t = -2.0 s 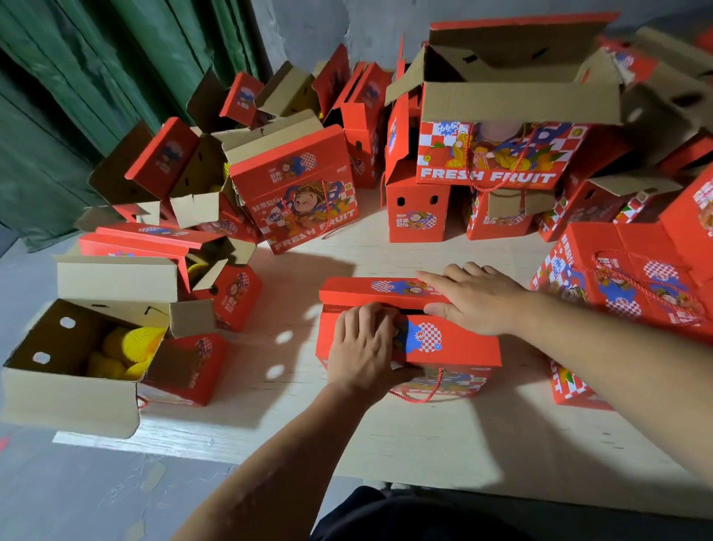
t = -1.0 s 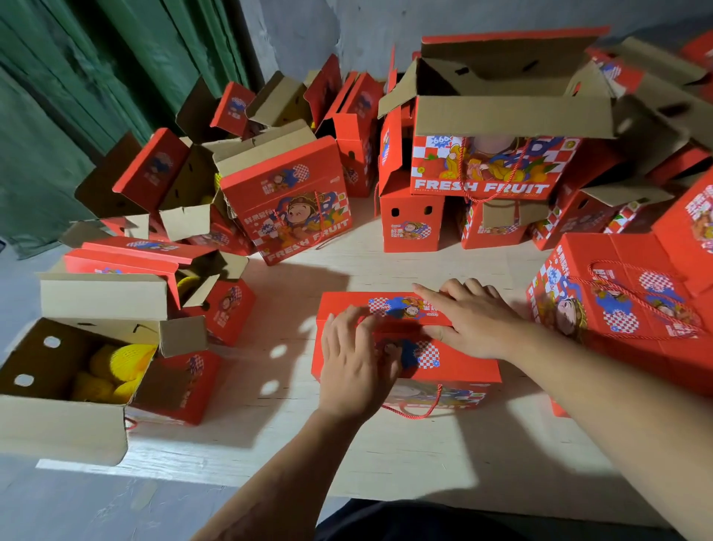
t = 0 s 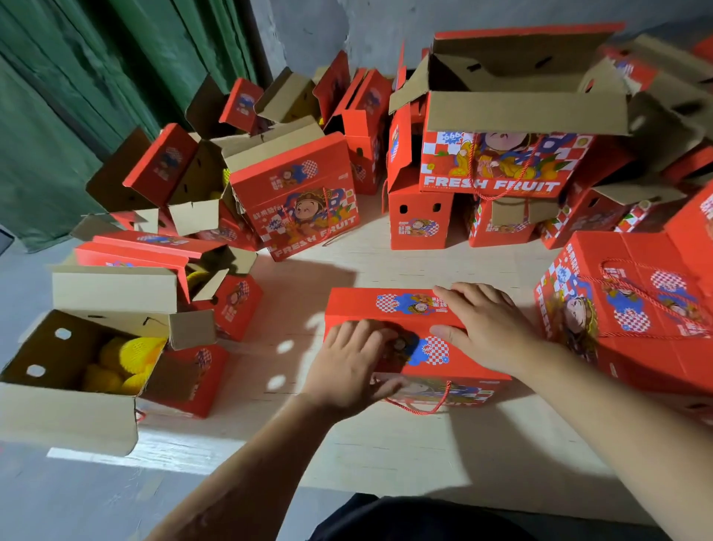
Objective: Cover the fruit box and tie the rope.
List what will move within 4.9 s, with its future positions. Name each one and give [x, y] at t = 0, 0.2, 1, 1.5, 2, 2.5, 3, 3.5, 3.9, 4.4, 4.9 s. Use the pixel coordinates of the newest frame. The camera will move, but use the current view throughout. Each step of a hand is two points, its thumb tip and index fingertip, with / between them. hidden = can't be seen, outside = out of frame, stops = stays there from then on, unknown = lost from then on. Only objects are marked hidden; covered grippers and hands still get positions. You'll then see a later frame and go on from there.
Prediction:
left hand: [409, 372]/[391, 328] [411, 383]/[390, 320] [395, 323]/[368, 280] [376, 326]/[364, 290] [403, 386]/[373, 325] [401, 380]/[380, 328] [386, 320]/[374, 270] [394, 317]/[395, 277] [399, 326]/[395, 277] [441, 387]/[420, 364] [378, 283]/[358, 292]
right hand: [435, 327]/[438, 286] [436, 301]/[434, 273] [429, 327]/[431, 279] [435, 308]/[433, 280] [433, 300]/[430, 275] [432, 319]/[426, 281] [432, 320]/[425, 279] [397, 384]/[421, 328] [403, 385]/[418, 327] [447, 318]/[458, 296] [412, 378]/[443, 301]

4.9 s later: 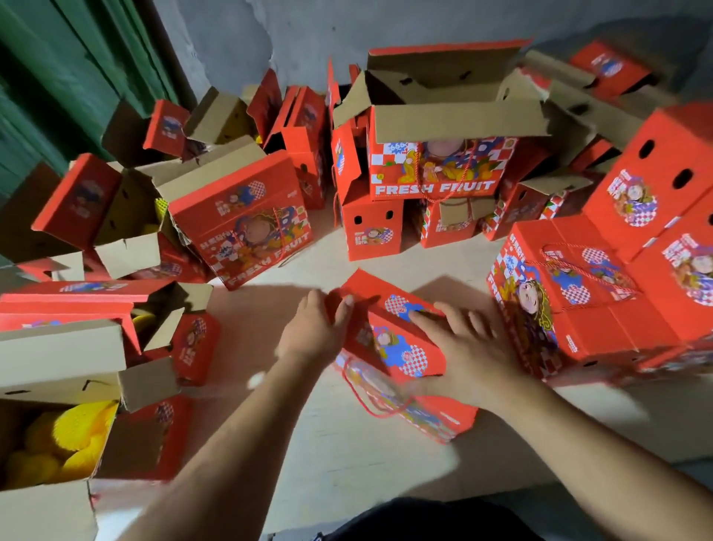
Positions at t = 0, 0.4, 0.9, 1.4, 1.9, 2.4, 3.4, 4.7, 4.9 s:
red fruit box with rope handles: [401, 355] [407, 365] [408, 366] [405, 367] [408, 367] [404, 366] [409, 364] [404, 374] [420, 391]
left hand: [351, 298]/[330, 309] [360, 337]/[358, 293] [390, 328]/[381, 310] [390, 364]/[376, 301] [391, 341]/[373, 292] [386, 400]/[371, 330] [272, 311]/[306, 310] [342, 360]/[348, 387] [372, 368]/[408, 399]
right hand: [403, 387]/[416, 306] [420, 419]/[436, 342] [416, 417]/[432, 349] [442, 353]/[455, 317] [425, 347]/[425, 301] [418, 358]/[428, 310] [495, 315]/[519, 302] [447, 310]/[450, 283] [467, 312]/[464, 325]

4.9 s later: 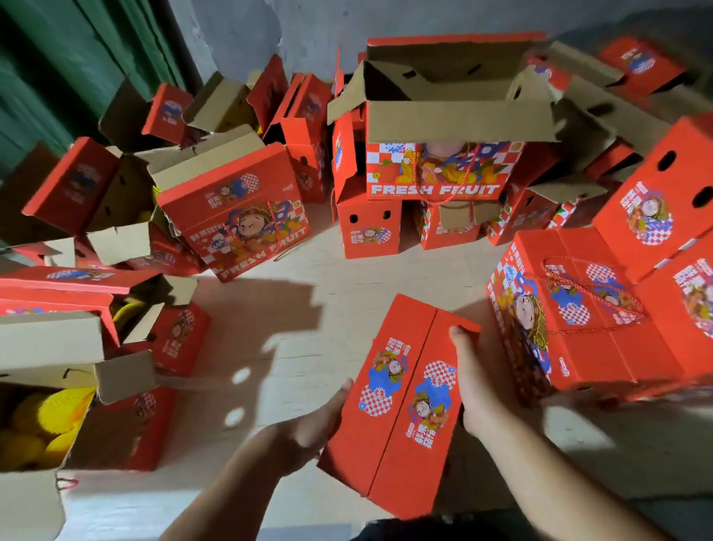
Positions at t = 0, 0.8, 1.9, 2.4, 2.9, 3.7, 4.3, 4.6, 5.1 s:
red fruit box with rope handles: [401, 402] [439, 405] [443, 353] [445, 348] [484, 378] [682, 250] [644, 268] [643, 268] [654, 254]
left hand: [349, 376]/[385, 410] [455, 266]/[436, 241] [383, 309]/[396, 316] [384, 276]/[392, 265] [454, 288]/[449, 268] [642, 198]/[610, 173] [639, 214]/[657, 229] [629, 202]/[654, 212] [461, 264]/[499, 249]
right hand: [454, 325]/[451, 338] [448, 262]/[403, 284] [390, 366]/[378, 342] [446, 187]/[480, 218] [464, 216]/[493, 259] outside [673, 199]/[688, 154] [684, 195]/[691, 154] [455, 262]/[439, 212]

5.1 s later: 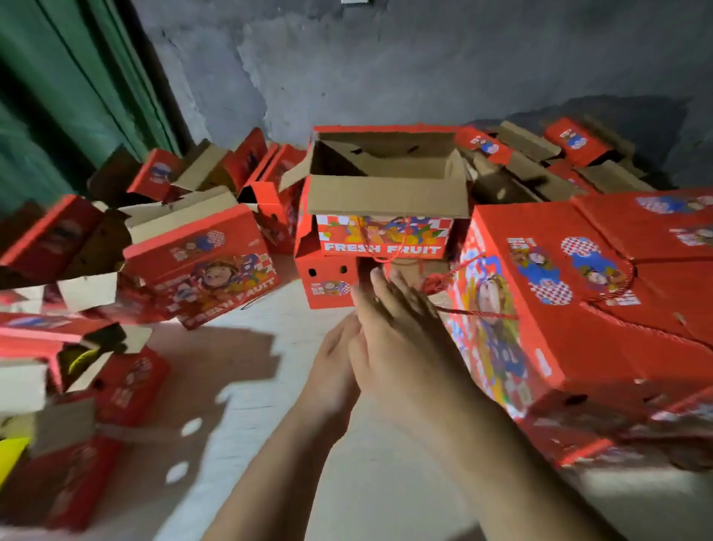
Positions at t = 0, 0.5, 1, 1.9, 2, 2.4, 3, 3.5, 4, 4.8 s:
red fruit box with rope handles: [45, 452] [45, 452] [87, 457] [372, 416] [372, 415] [358, 424] [408, 500] [389, 478] [378, 475] [385, 479]
left hand: [373, 322]/[397, 311] outside outside [301, 476]/[312, 465] [279, 455]/[280, 442] [270, 461]/[278, 471] outside/[327, 523] [314, 500]/[340, 499] [199, 493]/[186, 452] [270, 479]/[280, 481]
right hand: [355, 322]/[352, 276] [27, 484]/outside [62, 495]/[59, 488] [472, 451]/[433, 433] [464, 453]/[434, 433] [434, 482]/[452, 433] outside/[523, 518] [494, 536]/[515, 469] [455, 523]/[495, 455] [510, 526]/[538, 481]

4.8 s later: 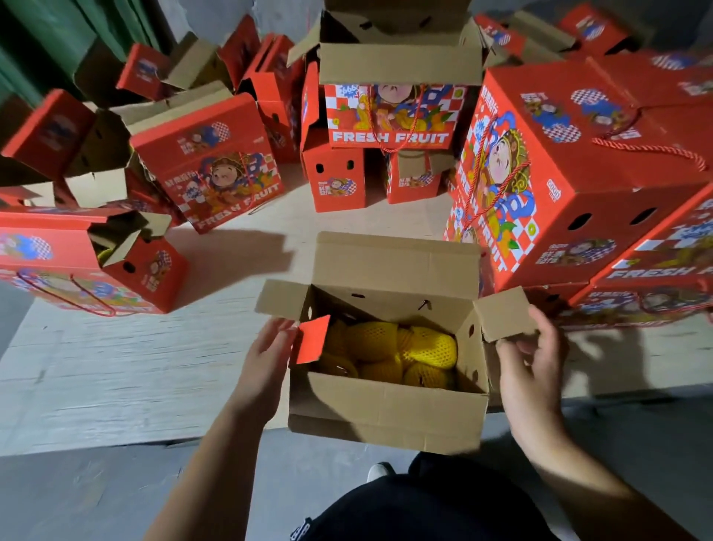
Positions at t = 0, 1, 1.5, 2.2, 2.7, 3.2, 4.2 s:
red fruit box with rope handles: [390, 351] [385, 348] [383, 345] [381, 341] [385, 341] [386, 337] [384, 334]
left hand: [298, 324]/[307, 327] [302, 342]/[296, 309] [308, 352]/[298, 308] [318, 335]/[271, 307] [321, 332]/[263, 307] [356, 328]/[331, 283] [394, 376]/[361, 296]
right hand: [502, 341]/[527, 306] [518, 303]/[473, 299] [487, 375]/[453, 325] [429, 285]/[461, 250] [417, 324]/[413, 288] [414, 325]/[404, 278] [407, 308]/[396, 270]

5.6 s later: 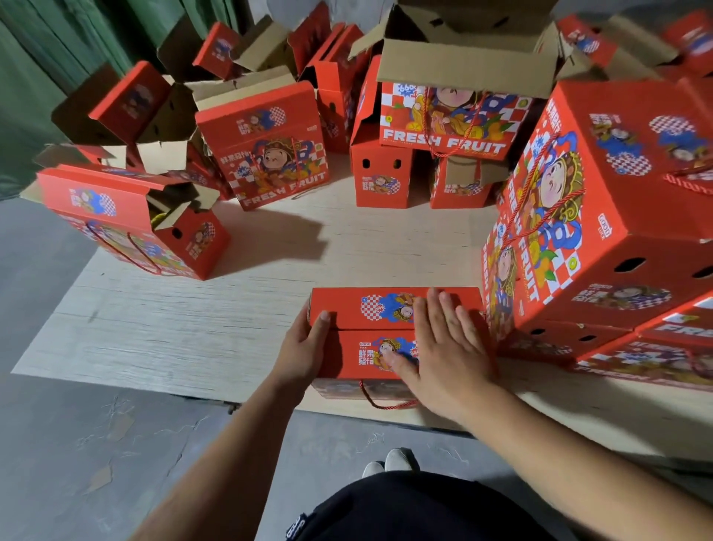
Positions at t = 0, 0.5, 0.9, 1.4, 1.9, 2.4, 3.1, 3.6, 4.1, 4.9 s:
red fruit box with rope handles: [396, 344] [390, 345] [395, 345] [394, 340] [400, 325] [393, 331] [386, 326] [390, 305] [403, 329] [411, 246]
left hand: [327, 311]/[336, 302] [312, 307]/[334, 309] [323, 306]/[327, 289] [318, 296]/[344, 311] [353, 301]/[367, 300] [379, 276]/[383, 299] [343, 307]/[353, 309] [298, 295]/[309, 296] [347, 291]/[332, 311] [308, 218]/[327, 194]
right hand: [388, 349]/[423, 294] [437, 360]/[462, 308] [453, 326]/[474, 299] [452, 311]/[468, 295] [444, 297]/[463, 320] [416, 291]/[409, 296] [374, 194]/[378, 226] [406, 167]/[424, 216] [378, 332]/[414, 287] [513, 244]/[567, 185]

